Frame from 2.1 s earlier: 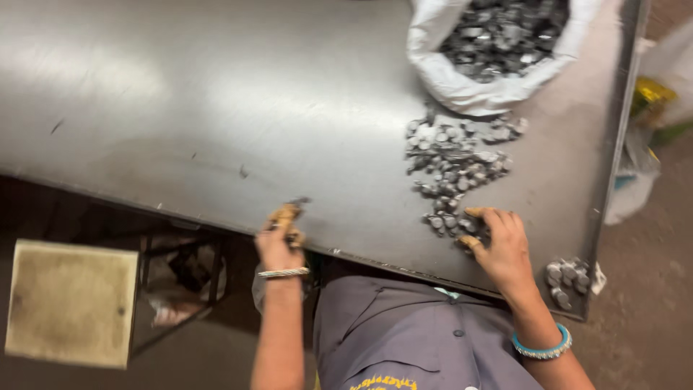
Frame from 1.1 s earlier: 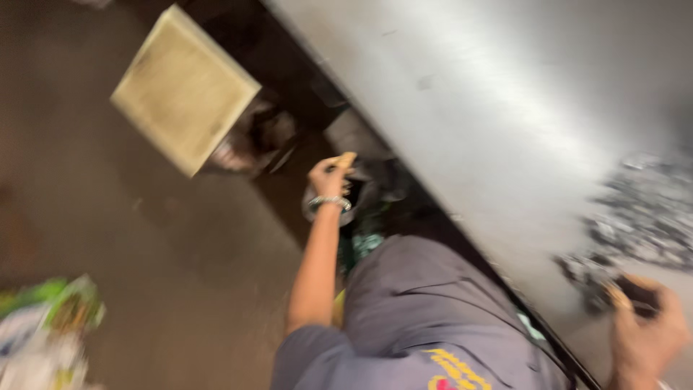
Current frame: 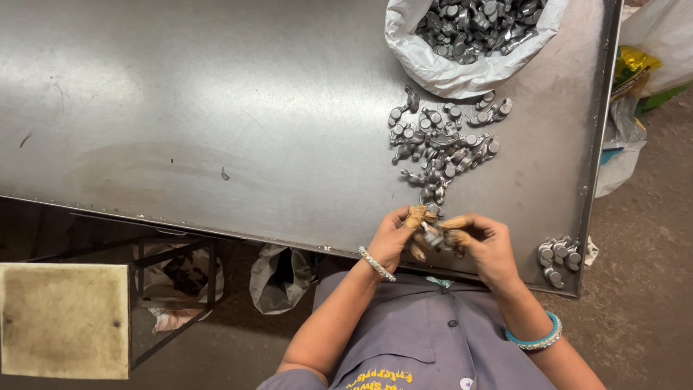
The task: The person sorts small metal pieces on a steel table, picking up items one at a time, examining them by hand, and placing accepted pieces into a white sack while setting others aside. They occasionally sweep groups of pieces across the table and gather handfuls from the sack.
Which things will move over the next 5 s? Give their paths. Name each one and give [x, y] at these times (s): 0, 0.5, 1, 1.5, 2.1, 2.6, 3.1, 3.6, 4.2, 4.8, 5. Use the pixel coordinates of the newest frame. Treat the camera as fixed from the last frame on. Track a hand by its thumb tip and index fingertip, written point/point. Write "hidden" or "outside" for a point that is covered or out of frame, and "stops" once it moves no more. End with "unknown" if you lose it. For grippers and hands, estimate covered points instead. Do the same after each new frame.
handful of metal pieces: [420, 232] [377, 216] [402, 217] [397, 215] [413, 234] [395, 223] [414, 232] [388, 216] [409, 221] [406, 219] [401, 226]
small metal piece: hidden [437, 213] [477, 216] [477, 212] [451, 218] hidden hidden hidden hidden hidden hidden
small metal piece: hidden hidden hidden hidden hidden hidden hidden [434, 208] [473, 216] [438, 216] [432, 218]
left hand: [420, 216]/[431, 218] [404, 218]/[400, 201] [423, 222]/[425, 204] [420, 216]/[422, 209] [419, 208]/[434, 215] [410, 212]/[417, 209] [421, 204]/[435, 208] [396, 199]/[400, 182] [419, 205]/[429, 193] [428, 223]/[433, 205] [418, 222]/[422, 215]
right hand: [453, 229]/[449, 220] [450, 224]/[446, 206] [488, 224]/[484, 204] [493, 221]/[478, 205] [468, 230]/[461, 210] [458, 214]/[454, 191] [464, 220]/[456, 203] [421, 219]/[440, 194] [484, 205]/[466, 203] [454, 209]/[446, 212] [439, 213]/[440, 207]

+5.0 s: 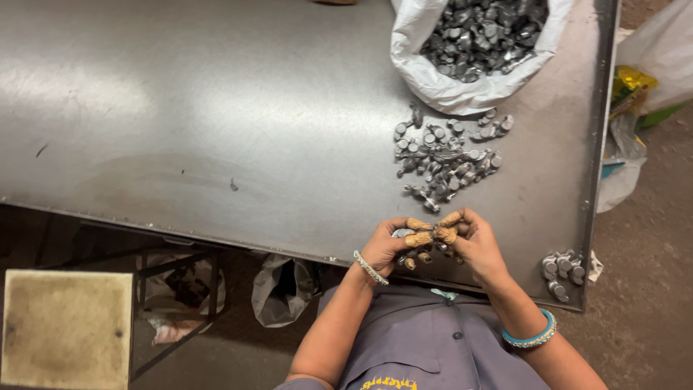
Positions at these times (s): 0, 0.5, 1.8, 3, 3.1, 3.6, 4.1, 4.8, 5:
handful of metal pieces: [405, 238] [267, 281] [418, 230] [389, 196] [402, 224] [390, 230] [400, 240] [418, 247] [429, 244]
small metal piece: [435, 231] [293, 267] hidden hidden hidden hidden hidden hidden hidden
small metal piece: hidden hidden hidden hidden hidden [437, 209] [454, 227] [457, 231] hidden
left hand: [421, 235]/[426, 228] [283, 266]/[283, 258] [405, 199]/[427, 209] [408, 190]/[404, 173] [416, 204]/[425, 199] [386, 200]/[405, 207] [398, 208]/[418, 218] [415, 217]/[433, 222] [427, 211]/[444, 218]
right hand: [442, 226]/[443, 221] [445, 211]/[450, 194] [443, 220]/[438, 209] [476, 235]/[459, 225] [468, 233]/[451, 222] [442, 218]/[445, 202] [472, 236]/[468, 216] [470, 235]/[460, 226] [460, 215]/[458, 201]

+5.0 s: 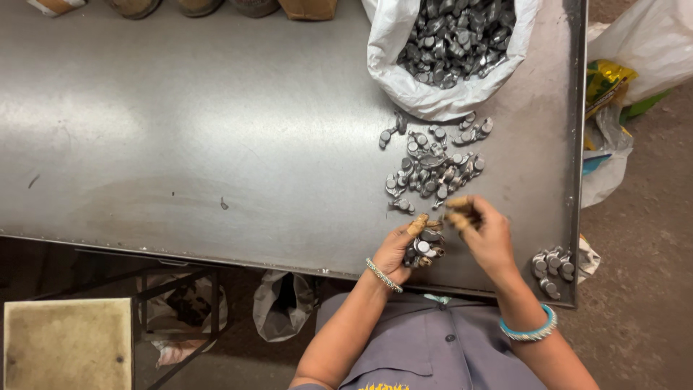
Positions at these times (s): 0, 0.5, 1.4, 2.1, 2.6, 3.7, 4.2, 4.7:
handful of metal pieces: [423, 249] [452, 10] hidden hidden hidden hidden hidden hidden
small metal piece: hidden [439, 203] [459, 232] [467, 231] [452, 234] hidden hidden hidden
small metal piece: hidden hidden hidden hidden hidden hidden [441, 217] [461, 226]
left hand: [419, 216]/[436, 221] outside [401, 194]/[403, 159] [426, 228]/[416, 208] [429, 227]/[437, 220] [419, 223]/[419, 214] [416, 212]/[424, 217] [430, 234]/[426, 217]
right hand: [452, 218]/[449, 204] [437, 214]/[442, 196] [451, 241]/[467, 224] [482, 228]/[463, 223] [455, 244]/[472, 226] [480, 222]/[467, 217] [450, 227]/[448, 208] [477, 230]/[473, 220]

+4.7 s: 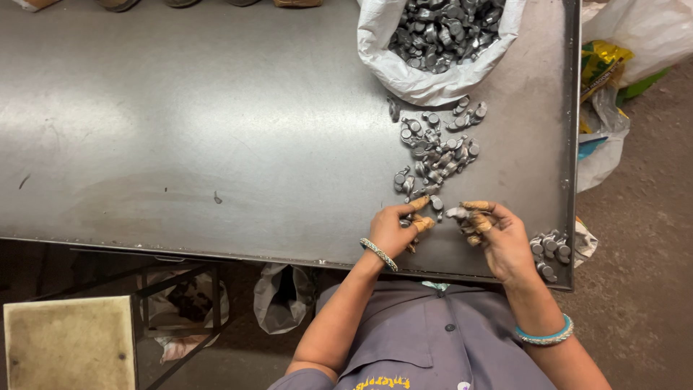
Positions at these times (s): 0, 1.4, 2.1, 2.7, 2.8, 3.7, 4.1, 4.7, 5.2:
handful of metal pieces: [406, 222] [412, 225] [383, 202] [405, 219] [410, 224] [417, 231] [416, 233] [420, 244] [393, 230]
left hand: [426, 222]/[423, 205] [433, 220]/[431, 219] [402, 194]/[393, 168] [428, 218]/[431, 201] [430, 219]/[436, 206] [433, 221]/[438, 213] [436, 227]/[441, 218] [424, 210]/[439, 225] [397, 199]/[416, 198]
right hand: [474, 216]/[469, 207] [463, 216]/[457, 203] [434, 204]/[427, 180] [459, 229]/[467, 204] [462, 227]/[466, 206] [459, 235]/[472, 215] [460, 235]/[472, 210] [455, 237]/[453, 222] [449, 232]/[451, 206]

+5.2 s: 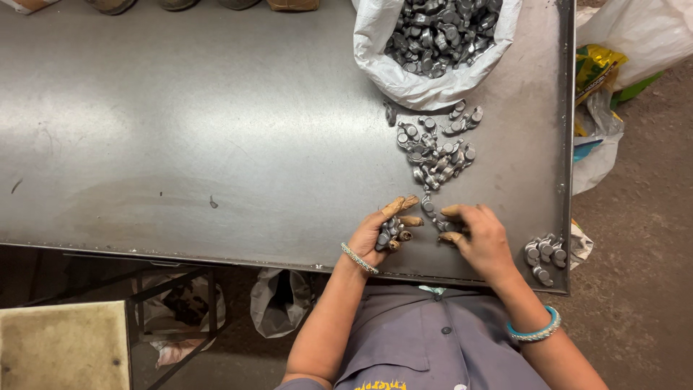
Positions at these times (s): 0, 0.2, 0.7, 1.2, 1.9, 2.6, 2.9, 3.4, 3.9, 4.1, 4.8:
pile of small metal pieces: [436, 154] [436, 154] [436, 154] [436, 154] [436, 154] [436, 154] [431, 154] [428, 175] [430, 187] stops
handful of metal pieces: [390, 233] [397, 238] [419, 240] [425, 47] hidden hidden hidden hidden hidden hidden hidden
small metal piece: [445, 225] [460, 221] [439, 230] hidden hidden hidden hidden hidden hidden hidden hidden
small metal piece: [428, 206] [428, 206] [428, 206] [442, 207] [435, 218] [415, 220] hidden hidden hidden hidden hidden
small metal piece: hidden hidden hidden hidden hidden hidden hidden [391, 118] [391, 116] [394, 115] [403, 156]
left hand: [394, 203]/[413, 201] [404, 209]/[422, 206] [418, 206]/[445, 218] [383, 26]/[429, 21] [424, 207]/[424, 202] [403, 190]/[424, 200] [417, 138]/[396, 112] [418, 162]/[409, 143] [408, 153]/[382, 111] [413, 140]/[395, 96] [391, 200]/[395, 203]
right hand: [446, 235]/[448, 209] [471, 224]/[467, 213] [457, 227]/[448, 221] [428, 223]/[444, 196] [448, 224]/[447, 209] [437, 211]/[436, 198] [435, 139]/[471, 93] [432, 172]/[430, 140] [453, 229]/[450, 211] [459, 253]/[447, 243] [466, 232]/[461, 219]

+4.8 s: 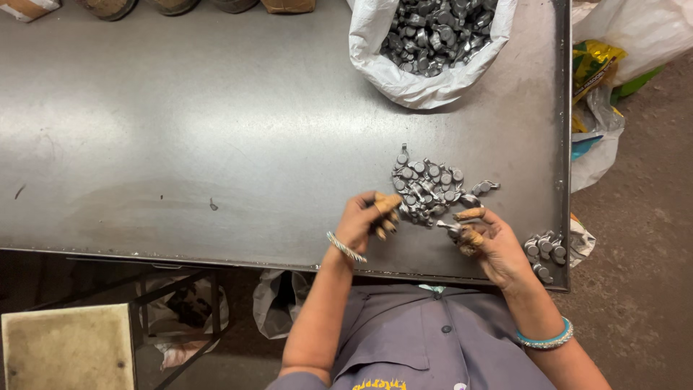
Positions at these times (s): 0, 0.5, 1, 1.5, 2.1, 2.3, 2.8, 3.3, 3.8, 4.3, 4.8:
small metal piece: [470, 200] [470, 200] [470, 200] [471, 201] [464, 219] [466, 215] [460, 225] [453, 228] hidden hidden hidden
handful of metal pieces: hidden hidden [414, 228] [404, 223] [396, 220] [397, 219] [399, 221] [420, 247] [409, 238] [390, 225] [405, 212]
left hand: [391, 200]/[395, 203] [423, 223]/[432, 232] [439, 231]/[441, 225] [425, 222]/[429, 212] [416, 216]/[419, 201] [416, 216]/[419, 201] [423, 218]/[423, 213] [433, 229]/[441, 234] [408, 211]/[423, 218] [413, 229]/[417, 218] [431, 213]/[432, 205]
right hand: [466, 231]/[461, 218] [471, 225]/[456, 221] [457, 229]/[444, 232] [483, 217]/[489, 193] [462, 224]/[461, 208] [458, 241]/[449, 225] [478, 231]/[487, 216] [473, 229]/[465, 215] [460, 227]/[460, 211] [469, 224]/[464, 209] [478, 221]/[468, 210]

